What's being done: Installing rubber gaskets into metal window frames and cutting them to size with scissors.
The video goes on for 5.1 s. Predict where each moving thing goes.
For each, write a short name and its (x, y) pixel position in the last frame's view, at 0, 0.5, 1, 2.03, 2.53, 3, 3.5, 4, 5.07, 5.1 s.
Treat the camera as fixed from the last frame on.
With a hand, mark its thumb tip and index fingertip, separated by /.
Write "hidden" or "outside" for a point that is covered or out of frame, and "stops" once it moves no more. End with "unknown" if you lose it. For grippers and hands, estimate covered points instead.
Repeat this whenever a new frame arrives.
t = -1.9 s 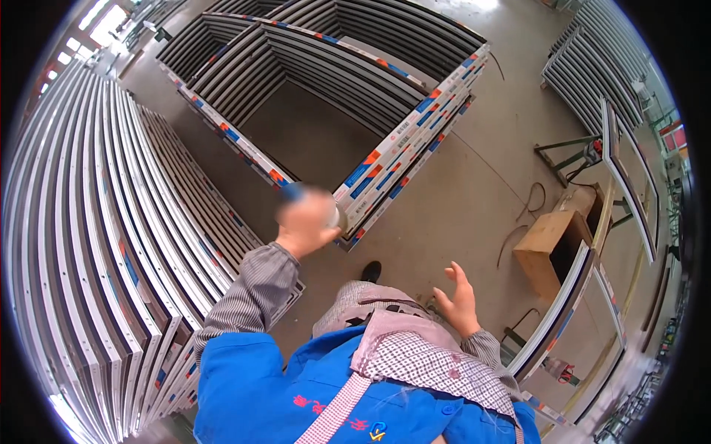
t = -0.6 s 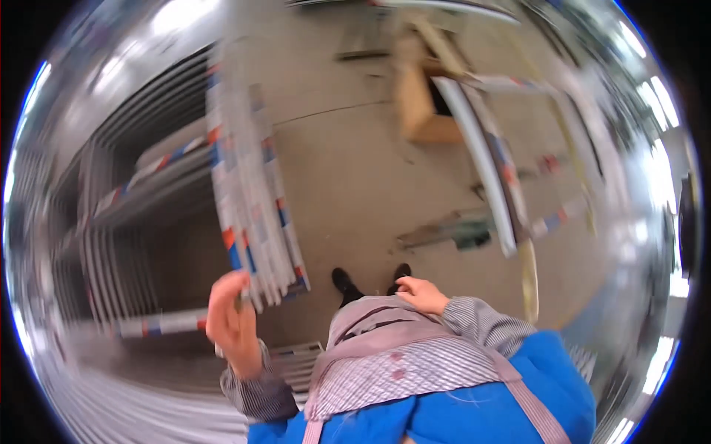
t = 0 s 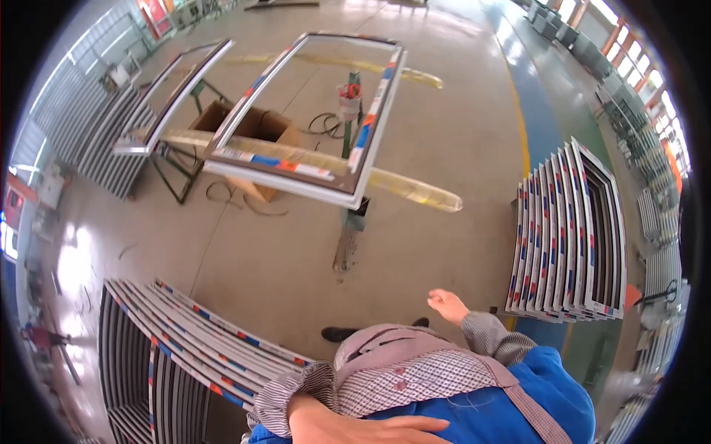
left hand: outside (621, 352)/(611, 346) (616, 158)/(619, 143) (577, 50)/(578, 53) (532, 6)/(532, 7) outside outside (403, 15)/(409, 18) (325, 29)/(324, 32) (325, 31)/(323, 34)
right hand: (429, 302)/(430, 295) (523, 306)/(521, 304) (529, 242)/(526, 243) (509, 100)/(506, 101) (515, 92)/(515, 94) (470, 36)/(468, 36) (424, 10)/(420, 13) (387, 24)/(386, 26) (285, 46)/(284, 50) (283, 48)/(281, 53)

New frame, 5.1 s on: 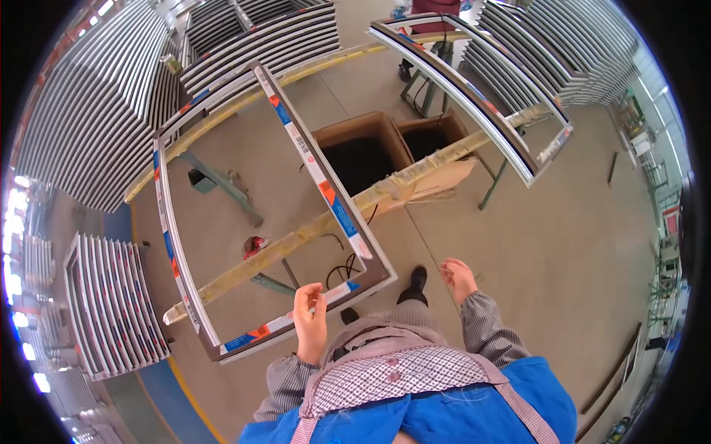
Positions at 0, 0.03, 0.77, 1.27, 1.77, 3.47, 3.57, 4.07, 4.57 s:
long black rubber gasket strip: (344, 272) (344, 272) (344, 272) (333, 222) (288, 236) (262, 97) (144, 390) (292, 291) (276, 247)
left hand: (321, 297)/(321, 290) (323, 295)/(321, 286) (323, 299)/(312, 295) (313, 279)/(301, 268) (278, 215)/(280, 220) (114, 380)/(113, 383) (130, 356)/(127, 355) (245, 244)/(248, 223) (224, 241)/(235, 243)
right hand: (448, 265)/(445, 260) (447, 259)/(444, 254) (383, 228)/(384, 227) (328, 211)/(322, 220) (348, 225)/(339, 233) (142, 64)/(169, 98) (112, 122)/(144, 140) (136, 270)/(155, 239) (311, 262)/(287, 236)

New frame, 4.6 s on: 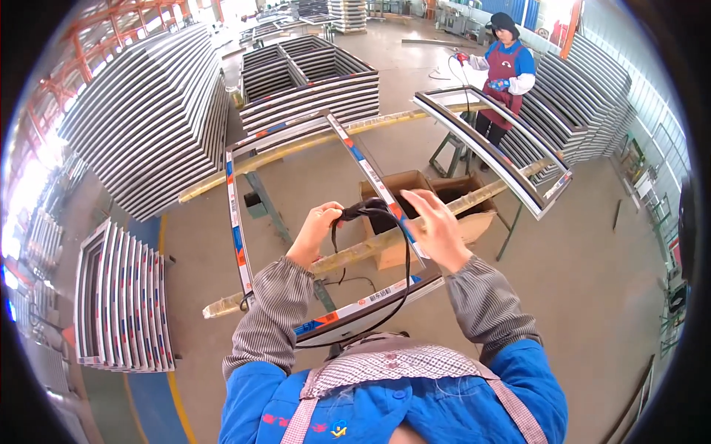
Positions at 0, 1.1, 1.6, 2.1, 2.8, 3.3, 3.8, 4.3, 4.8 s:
long black rubber gasket strip: (383, 216) (389, 239) (388, 258) (393, 272) (337, 271) (242, 347) (324, 349) (347, 317) (328, 347)
left hand: (337, 211)/(345, 216) (367, 225)/(369, 229) (378, 231)/(378, 232) (385, 240)/(382, 240) (272, 265)/(274, 262) (105, 350)/(104, 341) (266, 339)/(268, 319) (317, 341)/(324, 341) (260, 356)/(261, 355)
right hand: (414, 222)/(406, 197) (400, 228)/(385, 208) (404, 242)/(393, 217) (408, 249)/(398, 226) (470, 224)/(462, 219) (546, 243)/(534, 239) (348, 283)/(330, 281) (361, 280)/(356, 280) (419, 308)/(414, 312)

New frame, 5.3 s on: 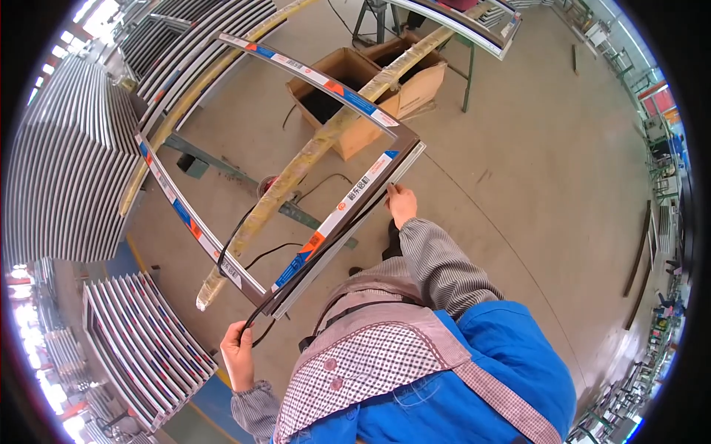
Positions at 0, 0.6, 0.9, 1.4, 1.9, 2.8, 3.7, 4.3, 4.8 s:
long black rubber gasket strip: (317, 258) (326, 255) (318, 263) (314, 268) (313, 264) (306, 271) (310, 264) (307, 259) (310, 257)
left hand: (248, 328)/(250, 325) (263, 327)/(264, 325) (261, 329)/(261, 326) (259, 326)/(253, 323) (258, 324)/(252, 322) (257, 326)/(257, 328) (265, 307)/(272, 313) (267, 307)/(274, 308) (268, 305)/(275, 306)
right hand: (390, 186)/(389, 198) (388, 187)/(381, 194) (381, 198)/(373, 205) (373, 204)/(365, 210) (374, 202)/(365, 208) (364, 209)/(359, 214) (371, 207)/(369, 209) (367, 203)/(365, 205) (363, 204)/(362, 208)

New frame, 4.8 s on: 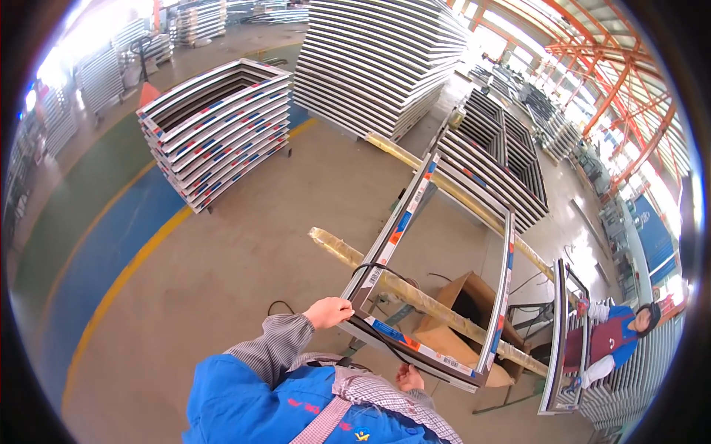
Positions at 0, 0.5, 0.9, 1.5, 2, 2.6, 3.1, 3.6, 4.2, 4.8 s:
long black rubber gasket strip: (375, 335) (382, 327) (391, 329) (376, 334) (372, 334) (362, 336) (369, 335) (367, 336) (331, 355) (390, 363)
red gasket roller tool: hidden hidden hidden (418, 285) (418, 285) (401, 289) (400, 297) (456, 273) (407, 342) (464, 383)
red-handled scissors: hidden hidden hidden hidden (409, 289) (404, 288) (403, 299) (465, 290) (420, 376) (404, 415)
left hand: (352, 313)/(346, 317) (359, 312)/(354, 316) (361, 318)/(357, 320) (353, 320)/(353, 312) (361, 320)/(360, 317) (350, 338)/(345, 334) (354, 341)/(350, 337) (352, 326)/(351, 320) (389, 332)/(395, 332) (376, 385)/(380, 388)
right hand: (411, 364)/(407, 364) (414, 359)/(407, 359) (418, 357)/(411, 357) (429, 362)/(427, 360) (442, 298)/(442, 296) (397, 297)/(403, 298) (393, 296)/(394, 298) (453, 295)/(449, 291) (406, 377)/(401, 363) (472, 387)/(463, 378)

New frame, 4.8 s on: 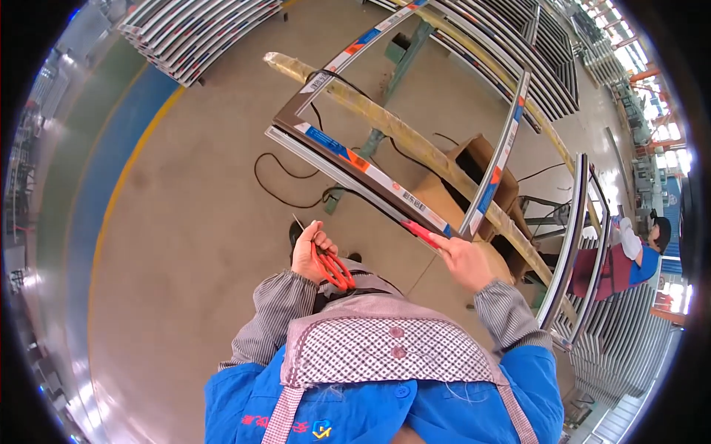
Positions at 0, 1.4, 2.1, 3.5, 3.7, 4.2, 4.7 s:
long black rubber gasket strip: (333, 191) (273, 136) (264, 155) (314, 50) (295, 53) (275, 110) (275, 134)
red gasket roller tool: (424, 234) (291, 142) (447, 256) (319, 134) (321, 124) (321, 133) (321, 133)
red-handled scissors: (324, 259) (245, 142) (229, 159) (246, 4) (279, 21) (240, 73) (229, 91)
left hand: (314, 219)/(319, 225) (255, 121)/(257, 118) (244, 136)/(245, 136) outside (305, 11)/(314, 13) (260, 108)/(266, 123) (262, 147)/(263, 153)
right hand: (443, 252)/(433, 233) (305, 142)/(280, 132) (462, 269)/(449, 257) (303, 141)/(322, 128) (306, 127)/(323, 115) (219, 107)/(234, 111) (231, 118)/(224, 101)

